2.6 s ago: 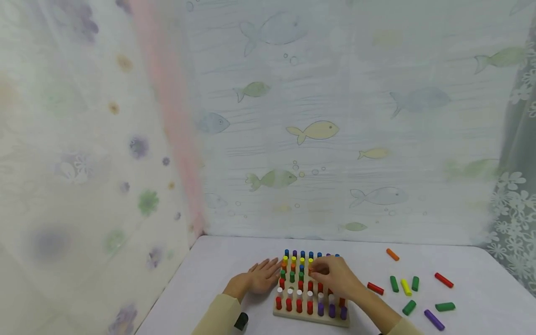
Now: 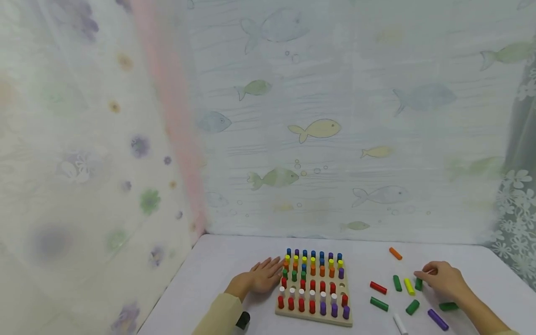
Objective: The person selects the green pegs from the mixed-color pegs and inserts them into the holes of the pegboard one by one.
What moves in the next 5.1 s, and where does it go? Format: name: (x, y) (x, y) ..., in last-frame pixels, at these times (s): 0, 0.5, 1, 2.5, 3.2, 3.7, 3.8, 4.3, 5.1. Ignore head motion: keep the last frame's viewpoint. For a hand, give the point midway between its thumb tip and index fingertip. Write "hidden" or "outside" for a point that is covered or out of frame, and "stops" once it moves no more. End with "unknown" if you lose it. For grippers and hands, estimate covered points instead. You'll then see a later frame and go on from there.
green peg: (419, 284) (417, 284) (414, 279) (352, 265) (332, 269) (322, 271) (320, 272) (315, 276) (314, 277)
right hand: (416, 274) (410, 279) (407, 273) (348, 261) (328, 265) (318, 268) (317, 270) (313, 274) (311, 276)

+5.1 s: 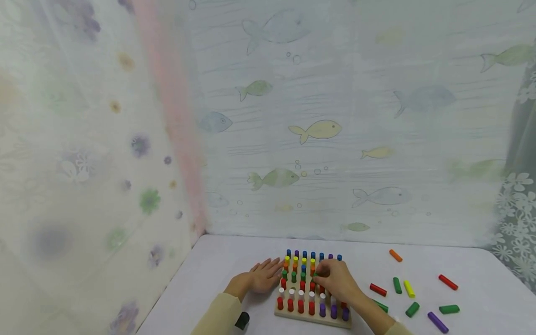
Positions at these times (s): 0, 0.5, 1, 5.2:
green peg: (449, 308) (449, 308) (449, 308) (412, 287)
right hand: (311, 277) (308, 279) (314, 274) (404, 281)

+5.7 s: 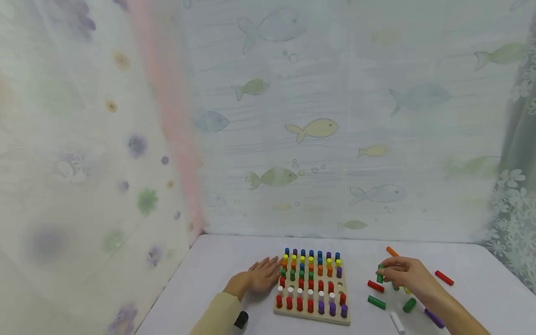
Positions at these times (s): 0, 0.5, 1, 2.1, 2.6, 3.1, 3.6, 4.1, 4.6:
green peg: (380, 274) (358, 271) (339, 271) (323, 274) stops
right hand: (377, 267) (355, 265) (334, 267) (319, 274) (317, 277) (315, 276) (322, 276) (339, 272) (362, 267)

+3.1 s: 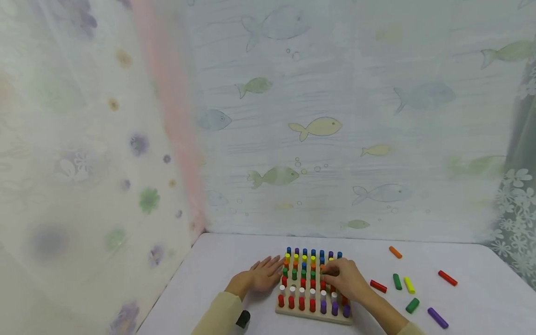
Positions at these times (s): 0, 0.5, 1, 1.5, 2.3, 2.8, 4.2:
green peg: (398, 281) (398, 281) (398, 281) (398, 281) (398, 281) (395, 279) (382, 276)
right hand: (318, 276) (324, 276) (341, 271) (365, 267) (392, 274) (386, 276) (375, 274)

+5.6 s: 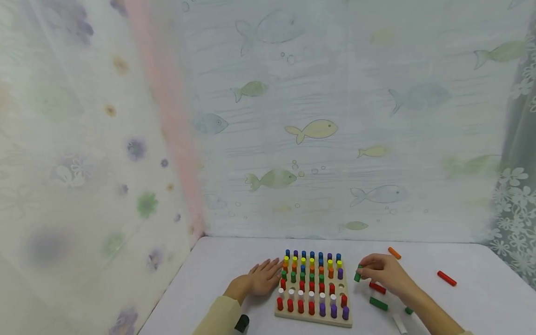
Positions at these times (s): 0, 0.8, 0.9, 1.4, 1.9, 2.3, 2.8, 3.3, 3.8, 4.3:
green peg: (358, 274) (344, 276) (343, 277) (337, 279) (335, 279) stops
right hand: (356, 267) (340, 272) (339, 273) (334, 277) (332, 277) (331, 278) (330, 280) (328, 282) (338, 279) (363, 277)

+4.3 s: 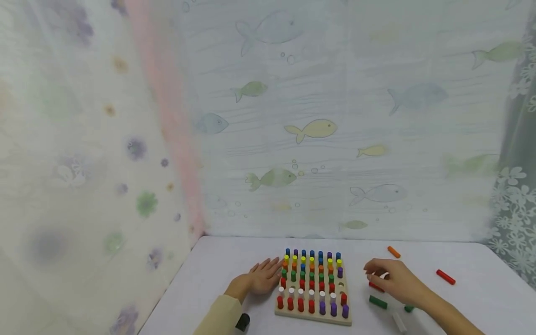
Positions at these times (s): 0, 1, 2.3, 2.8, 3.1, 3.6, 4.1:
green peg: (409, 308) (409, 308) (396, 294) (390, 291) (387, 289) (380, 286) (368, 282)
right hand: (362, 275) (400, 289) (387, 293) (382, 291) (379, 288) (374, 281) (364, 276)

